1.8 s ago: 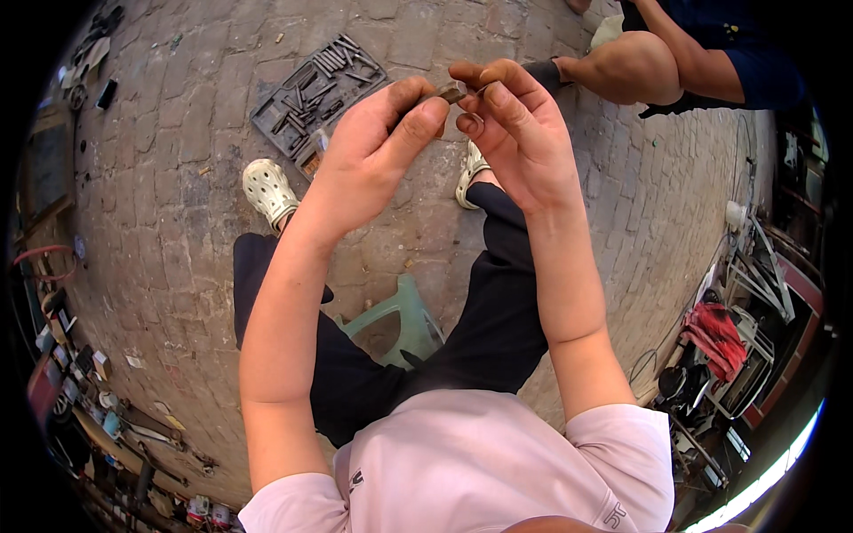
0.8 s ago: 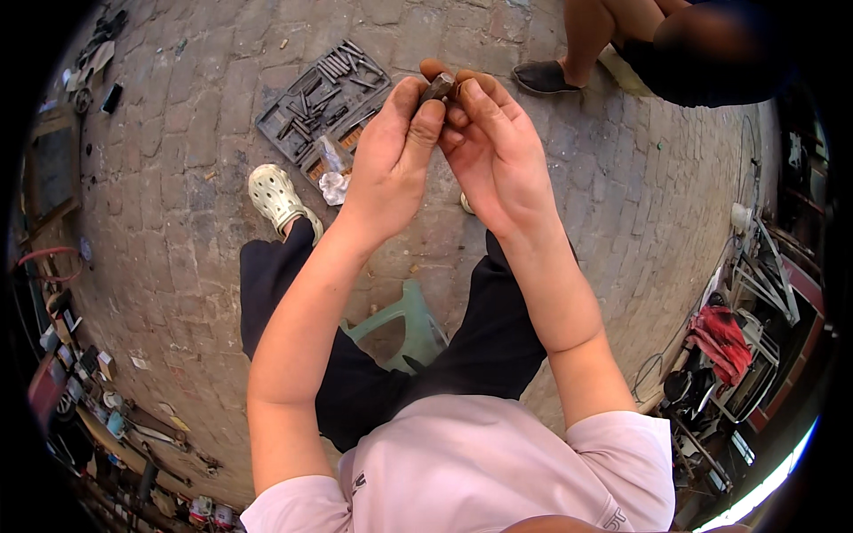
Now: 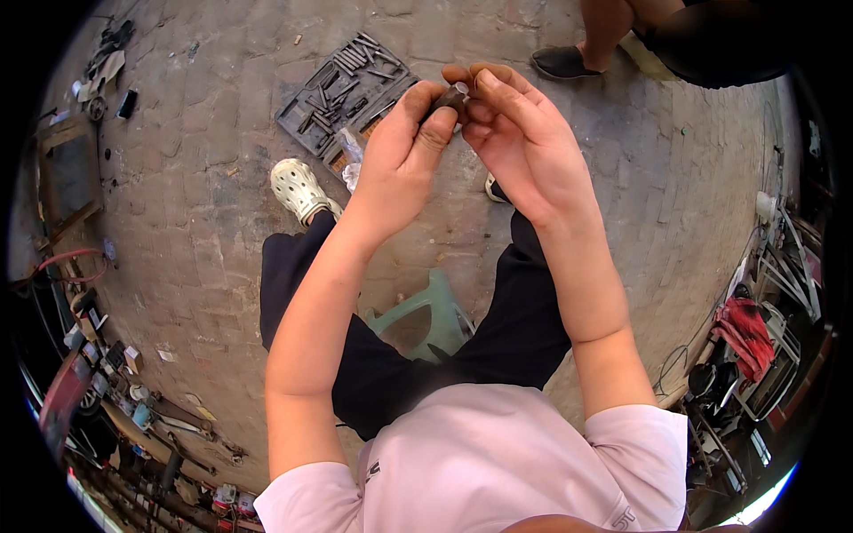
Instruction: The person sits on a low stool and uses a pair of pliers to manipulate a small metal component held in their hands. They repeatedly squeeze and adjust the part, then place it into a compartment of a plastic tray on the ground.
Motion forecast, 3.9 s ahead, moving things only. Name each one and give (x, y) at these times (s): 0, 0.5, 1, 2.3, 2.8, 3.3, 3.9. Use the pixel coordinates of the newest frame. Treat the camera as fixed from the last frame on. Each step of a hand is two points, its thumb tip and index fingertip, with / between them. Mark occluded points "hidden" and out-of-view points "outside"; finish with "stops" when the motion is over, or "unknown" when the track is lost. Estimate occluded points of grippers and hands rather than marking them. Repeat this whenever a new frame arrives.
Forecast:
dark metal hex-tipped bit: (448, 101) (389, 97) (393, 117) (413, 141) (399, 117) (394, 105) (407, 92)
small curled scrap of sandpaper: (472, 91) (438, 95) (441, 101) (440, 93) (435, 90) (445, 100) (449, 86)
left hand: (452, 113)/(453, 112) (446, 103)/(435, 88) (431, 111)/(421, 99) (436, 108)/(423, 92) (430, 104)/(425, 96) (434, 101)/(430, 98) (446, 98)/(436, 84)
right hand: (497, 78)/(471, 71) (466, 97)/(459, 81) (452, 110)/(457, 89) (459, 100)/(468, 72) (451, 98)/(453, 79) (460, 93)/(460, 75) (462, 94)/(458, 85)

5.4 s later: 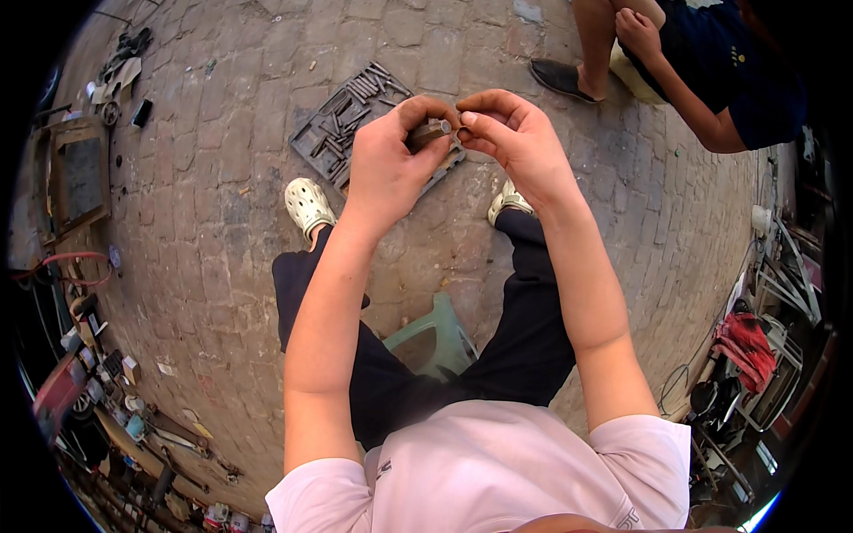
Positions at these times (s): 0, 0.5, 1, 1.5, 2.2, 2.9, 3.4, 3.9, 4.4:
dark metal hex-tipped bit: (426, 135) (403, 116) (402, 118) (411, 119) (442, 119) (447, 125) stops
small curled scrap of sandpaper: (462, 131) (445, 124) (454, 121) (454, 129) (472, 113) (466, 127) (458, 131) (454, 135) (459, 129)
right hand: (470, 114)/(462, 106) (456, 125)/(456, 112) (464, 119)/(456, 120) (468, 117)/(456, 115) (487, 107)/(476, 101) (472, 126)/(466, 120) (464, 127)/(458, 125) (459, 128)/(458, 129) (467, 122)/(462, 123)

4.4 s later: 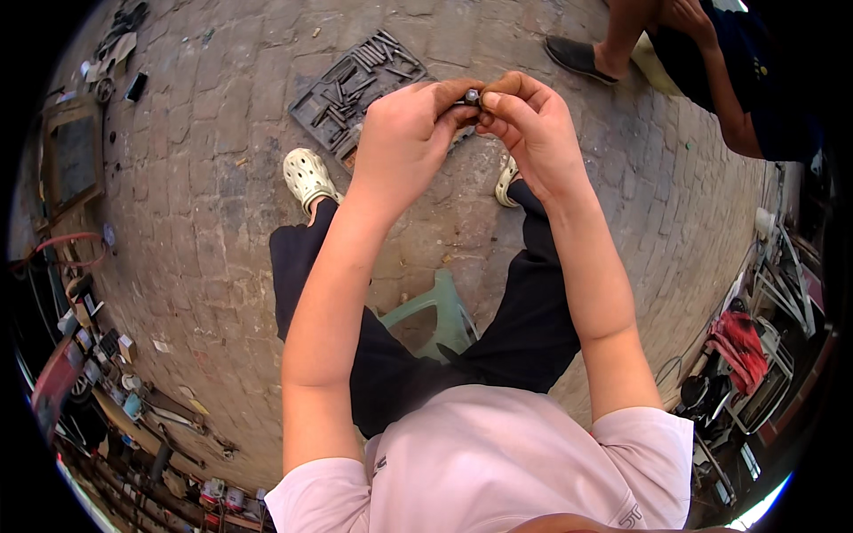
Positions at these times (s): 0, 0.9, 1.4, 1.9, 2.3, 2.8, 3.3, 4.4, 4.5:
dark metal hex-tipped bit: (468, 97) (462, 105) (463, 105) (464, 88) (461, 85) (460, 80) (467, 81) (467, 94) (467, 94)
left hand: (461, 109)/(475, 82) (455, 118)/(466, 91) (451, 116)/(471, 91) (457, 100)/(470, 73) (455, 97)/(470, 68) (458, 88)/(465, 61) (462, 90)/(461, 72) (463, 100)/(463, 86) (463, 101)/(463, 86)
right hand: (490, 94)/(484, 95) (479, 101)/(477, 102) (481, 101)/(478, 102) (501, 75)/(485, 72) (502, 78)/(489, 69) (502, 82)/(485, 70) (501, 83)/(486, 76) (487, 89)/(477, 89) (486, 90)/(476, 90)

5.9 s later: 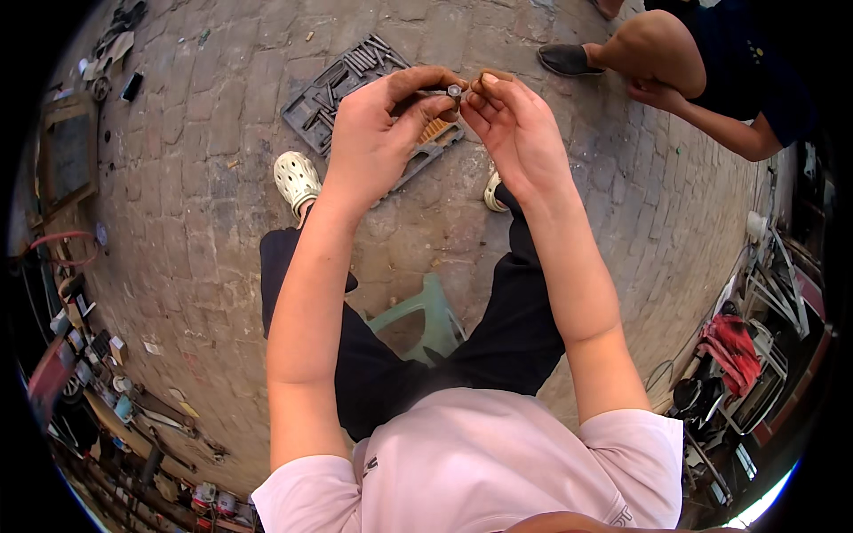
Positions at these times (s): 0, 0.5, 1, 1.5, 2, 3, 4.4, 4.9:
dark metal hex-tipped bit: (448, 92) (451, 86) (450, 92) (451, 93) (449, 92) (446, 89) (454, 75) (471, 81)
left hand: (438, 100)/(446, 80) (446, 95)/(448, 79) (442, 96)/(446, 80) (446, 99)/(447, 85) (441, 98)/(444, 85) (440, 98)/(440, 88) (449, 73)/(463, 67) (461, 80)/(479, 69)
right hand: (495, 78)/(480, 77) (482, 86)/(472, 79) (472, 88)/(458, 85) (474, 87)/(462, 87) (470, 86)/(458, 88) (464, 89)/(456, 90) (488, 82)/(478, 82) (492, 84)/(472, 81)

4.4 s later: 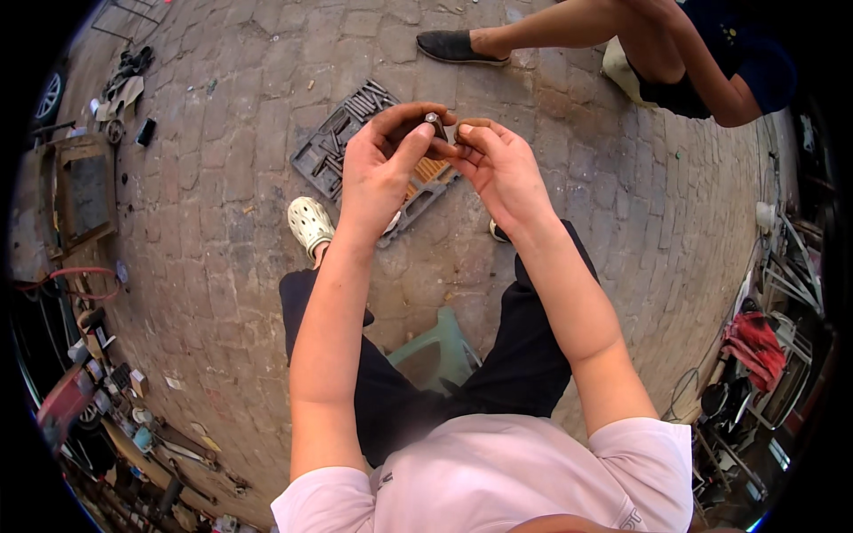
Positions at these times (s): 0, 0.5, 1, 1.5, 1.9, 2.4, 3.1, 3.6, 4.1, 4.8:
small curled scrap of sandpaper: (456, 133) (461, 135) (466, 125) (455, 131) (456, 135) (462, 124) (457, 135) (454, 133) (446, 124) (434, 128)
left hand: (428, 123)/(441, 115) (439, 129)/(455, 116) (438, 135)/(443, 115) (441, 137)/(444, 120) (442, 142)/(446, 121) (439, 137)/(449, 120) (442, 138)/(448, 120) (438, 139)/(444, 119) (429, 130)/(435, 115) (420, 133)/(424, 116)
right hand: (467, 124)/(459, 125) (472, 126)/(454, 124) (474, 120)/(469, 118) (462, 123)/(458, 120) (463, 129)/(462, 128) (474, 119)/(468, 117) (463, 126)/(462, 124) (459, 126)/(457, 125) (460, 115)/(457, 116) (442, 119)/(441, 121)

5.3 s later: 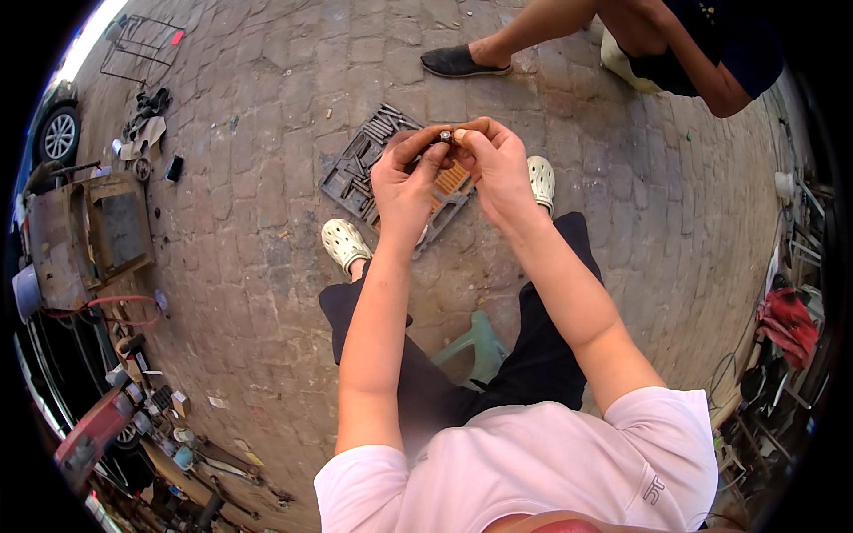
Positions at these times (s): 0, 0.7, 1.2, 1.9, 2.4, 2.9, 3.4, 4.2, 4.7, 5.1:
dark metal hex-tipped bit: (444, 137) (440, 138) (442, 144) (448, 143) (466, 144) (462, 141) (454, 137) (460, 145) stops
small curled scrap of sandpaper: (453, 141) (464, 117) (480, 133) (466, 128) (478, 127) (477, 131) (465, 142) (469, 152) stops
left hand: (441, 145)/(441, 131) (438, 146)/(437, 128) (441, 158)/(439, 135) (450, 152)/(452, 134) (468, 156)/(468, 137) (463, 150)/(465, 134) (453, 143)/(455, 129) (457, 153)/(459, 137) stops
right hand: (461, 132)/(460, 133) (477, 118)/(462, 115) (494, 131)/(478, 124) (473, 135)/(473, 123) (489, 127)/(478, 116) (483, 123)/(473, 120) (475, 133)/(470, 130) (474, 141)/(469, 143) stops

